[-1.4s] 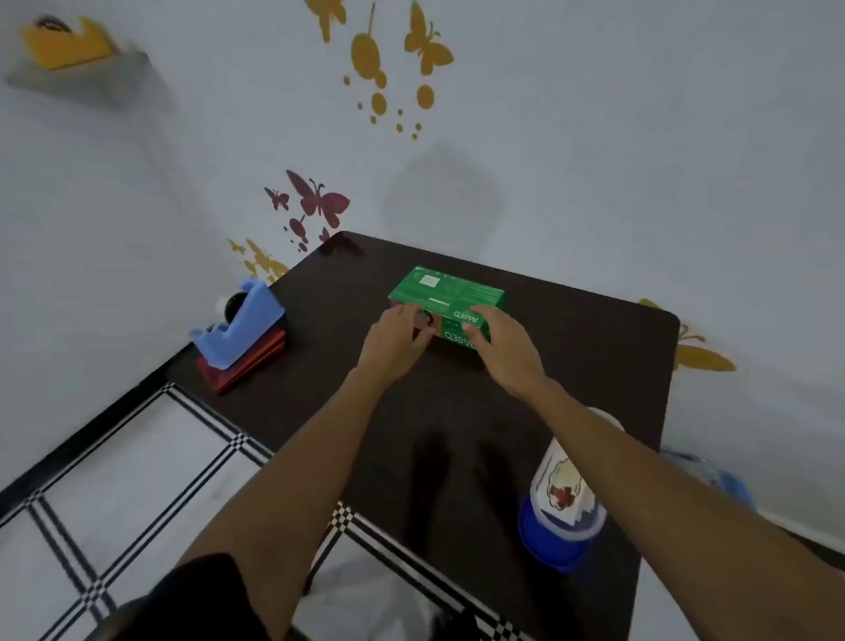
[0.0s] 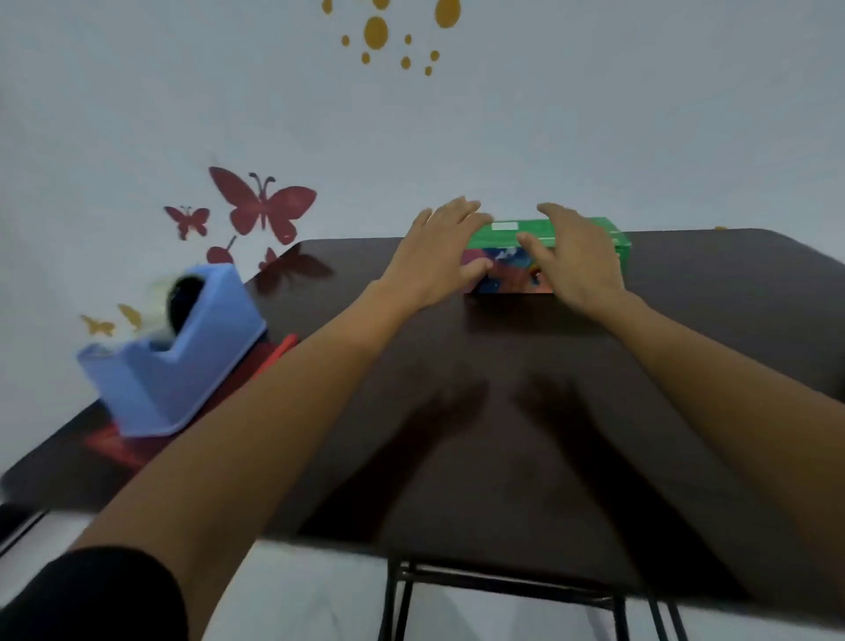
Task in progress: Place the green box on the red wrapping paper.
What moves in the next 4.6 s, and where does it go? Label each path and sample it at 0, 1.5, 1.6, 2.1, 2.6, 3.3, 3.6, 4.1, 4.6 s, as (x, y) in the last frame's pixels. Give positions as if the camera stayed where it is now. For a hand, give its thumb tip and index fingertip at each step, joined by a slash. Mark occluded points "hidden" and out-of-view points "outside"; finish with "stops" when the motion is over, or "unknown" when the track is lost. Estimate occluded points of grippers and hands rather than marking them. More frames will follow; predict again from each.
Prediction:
green tissue box: (541, 255) (543, 260) (543, 260) (543, 260) (543, 260) (543, 260) (543, 260) (537, 255) (587, 283)
red foil wrapping paper: (211, 403) (188, 406) (199, 401) (288, 380) (483, 368) (461, 366) (446, 361) stops
left hand: (490, 258)/(489, 210) (168, 359)/(117, 375) (169, 360)/(111, 376) (160, 365)/(117, 374) (484, 446)/(471, 345) (364, 338)/(332, 319) (486, 338)/(432, 313) (483, 351)/(444, 321) (483, 352)/(445, 323)
right hand: (522, 231)/(538, 208) (149, 399)/(190, 402) (168, 410)/(216, 395) (321, 380)/(331, 375) (497, 376)/(499, 368) (521, 386)/(534, 368) (565, 312)/(599, 343) (562, 278)/(583, 231) (590, 320)/(592, 264)

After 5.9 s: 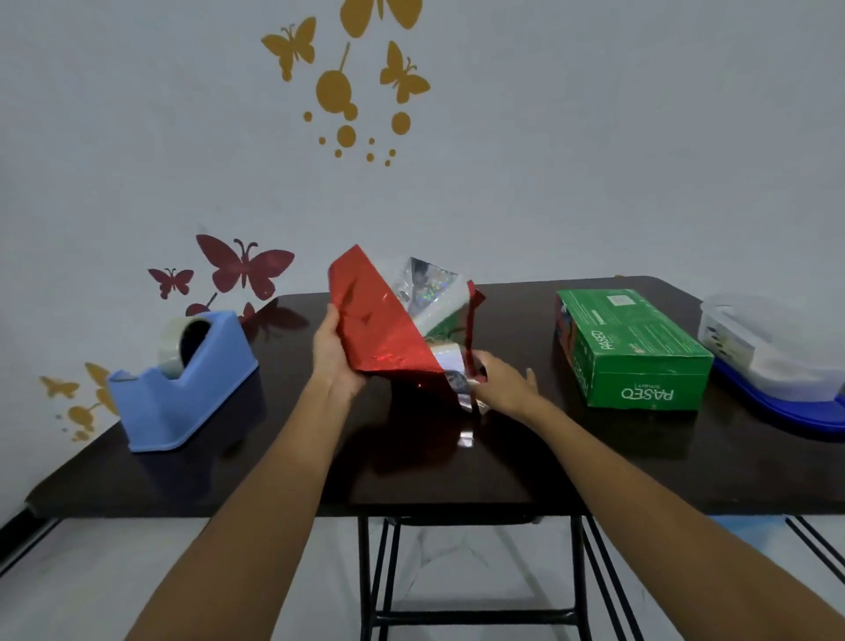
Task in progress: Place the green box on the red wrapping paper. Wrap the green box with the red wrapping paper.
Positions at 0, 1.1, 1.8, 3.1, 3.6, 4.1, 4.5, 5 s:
red foil wrapping paper: (403, 328) (421, 346) (408, 331) (434, 390) (452, 390) stops
left hand: (338, 301)/(371, 300) (422, 304)/(423, 235) (341, 241)/(351, 246) (436, 383)/(422, 353) (436, 383)/(421, 345) (439, 361)/(413, 333) (484, 357)/(468, 341) (495, 375)/(478, 355)
right hand: (454, 373)/(464, 364) (477, 273)/(477, 267) (465, 357)/(463, 321) (432, 376)/(456, 347) (468, 377)/(488, 344) (467, 368)/(493, 334) (537, 330)/(621, 264) (603, 337)/(718, 305)

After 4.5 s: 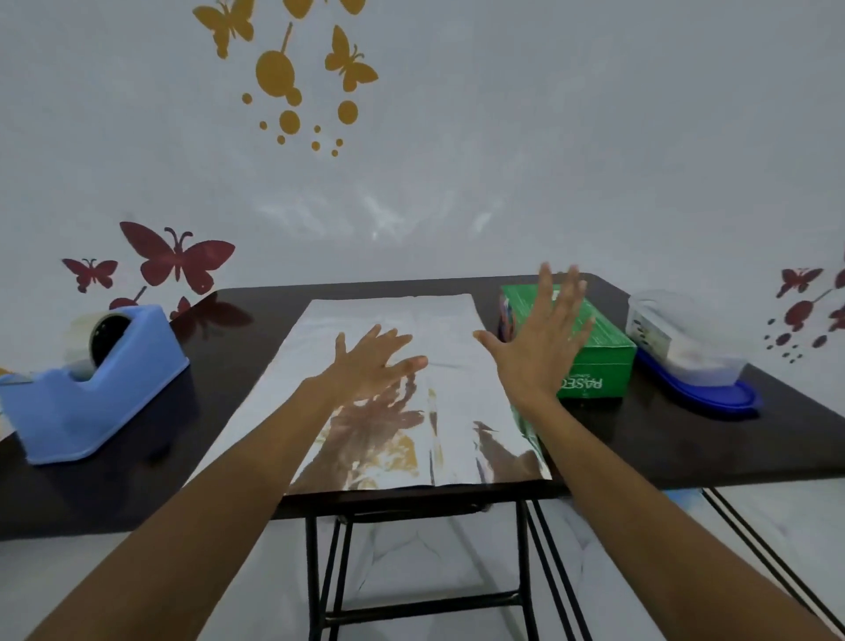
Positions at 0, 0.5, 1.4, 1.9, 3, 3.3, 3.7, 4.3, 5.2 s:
green tissue box: (570, 338) (568, 332) (390, 319) (390, 323) (394, 328) (390, 328) (389, 328) (387, 328) (392, 337)
left hand: (426, 352)/(412, 337) (435, 370)/(423, 350) (334, 296)/(336, 304) (331, 305)/(335, 317) (317, 302)/(337, 317) (352, 305)/(320, 307) (350, 347)/(327, 305) (348, 344)/(312, 299) (306, 288)/(306, 285)
right hand: (477, 325)/(554, 261) (538, 331)/(639, 301) (443, 283)/(455, 294) (439, 290)/(436, 297) (450, 306)/(428, 324) (455, 293)/(458, 308) (445, 369)/(476, 341) (446, 369)/(479, 342) (459, 262)/(467, 278)

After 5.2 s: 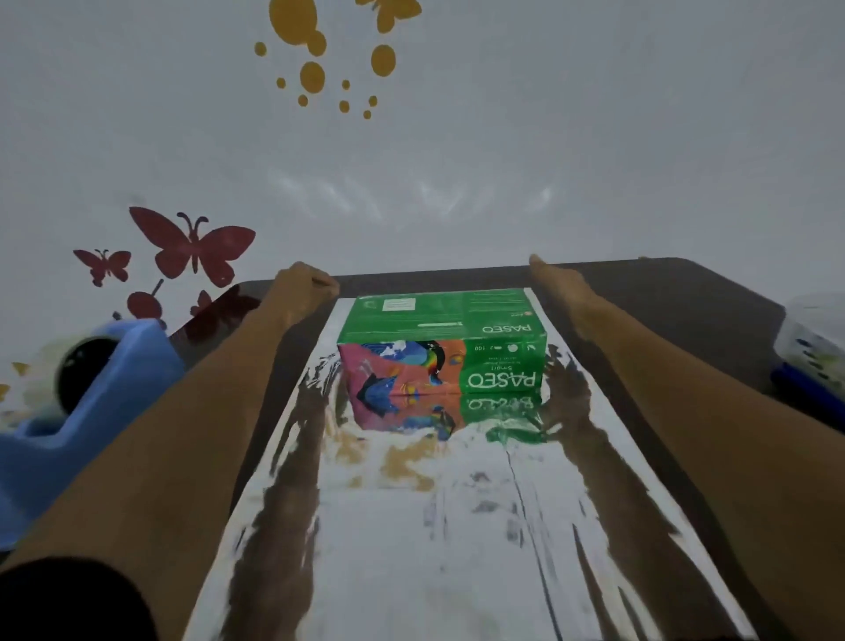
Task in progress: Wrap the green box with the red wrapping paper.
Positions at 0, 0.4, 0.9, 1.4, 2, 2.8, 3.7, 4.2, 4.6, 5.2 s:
green tissue box: (442, 344) (442, 344) (442, 344) (442, 344) (442, 344) (442, 344) (442, 344) (442, 344) (442, 344) (432, 364)
red foil wrapping paper: (449, 456) (449, 456) (443, 421) (442, 415) (450, 452) (446, 453) (450, 443) (445, 448) (436, 452) (437, 455)
left hand: (336, 289)/(335, 284) (405, 300)/(396, 288) (414, 301)/(407, 288) (396, 271)/(395, 263) (364, 305)/(401, 294) (365, 319)/(382, 297) (376, 323)/(386, 307) (364, 319)/(383, 305) (417, 376)/(400, 314) (416, 372)/(404, 320)
right hand: (531, 254)/(537, 272) (469, 244)/(476, 264) (433, 285)/(449, 237) (460, 269)/(458, 251) (469, 366)/(477, 278) (477, 354)/(502, 295) (545, 288)/(565, 298) (439, 366)/(438, 306) (442, 366)/(440, 313) (440, 363)/(442, 327)

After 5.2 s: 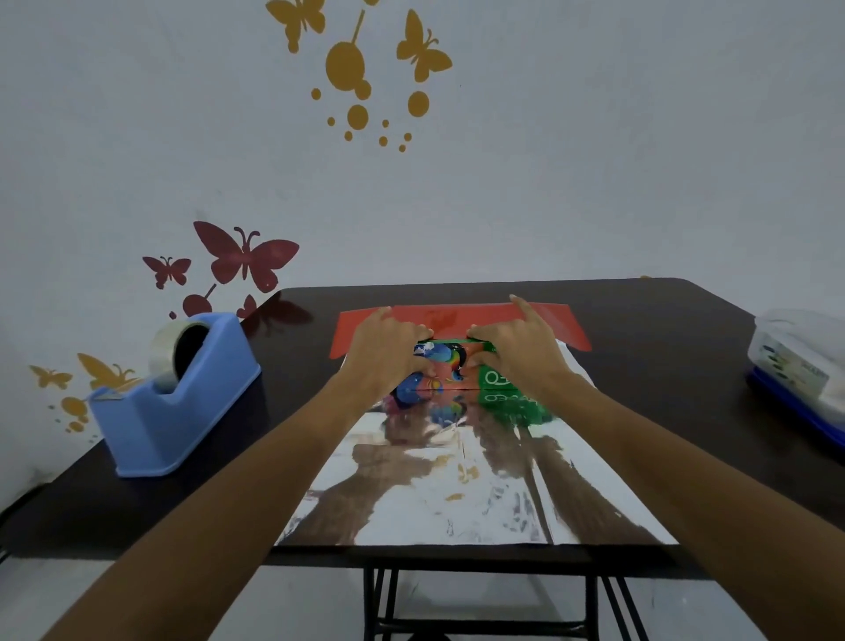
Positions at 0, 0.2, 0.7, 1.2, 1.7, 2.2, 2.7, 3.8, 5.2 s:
blue tape dispenser: (176, 395) (176, 395) (176, 395) (176, 395) (176, 395) (176, 395) (176, 395) (193, 389) (284, 373)
left hand: (443, 362)/(433, 320) (446, 362)/(434, 322) (446, 370)/(434, 312) (441, 359)/(439, 321) (440, 356)/(433, 334) (430, 363)/(422, 316) (423, 350)/(406, 315) (207, 414)/(141, 403) (254, 345)/(251, 355)
right hand: (463, 356)/(464, 327) (465, 357)/(468, 325) (467, 360)/(471, 329) (471, 358)/(468, 317) (468, 359)/(469, 322) (454, 365)/(447, 316) (438, 353)/(429, 315) stops

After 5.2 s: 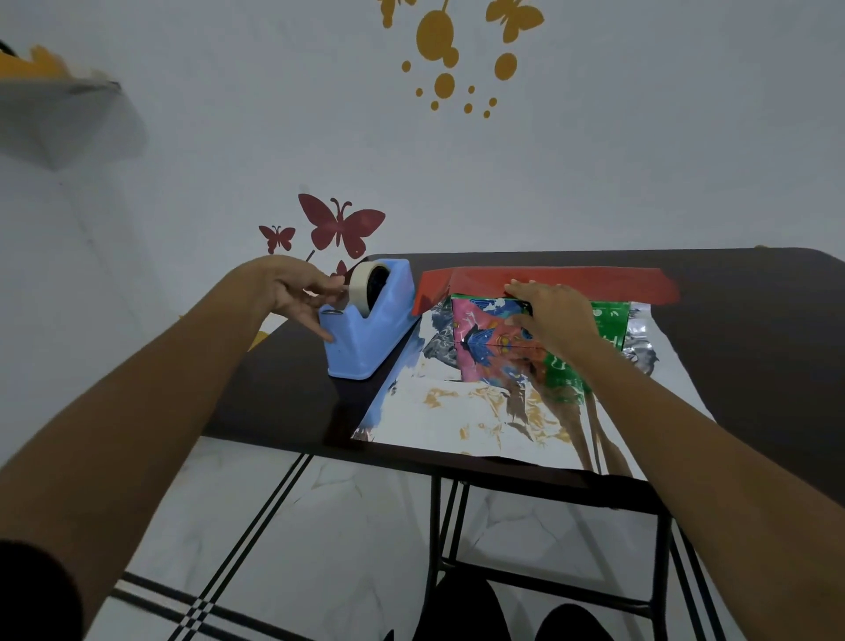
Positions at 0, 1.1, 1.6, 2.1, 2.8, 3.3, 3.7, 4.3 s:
left hand: (348, 291)/(345, 299) (335, 324)/(333, 332) (342, 327)/(338, 335) (372, 302)/(378, 308) (482, 291)/(486, 295) (483, 298)/(483, 299) (496, 296)/(491, 303) (485, 298)/(479, 308)

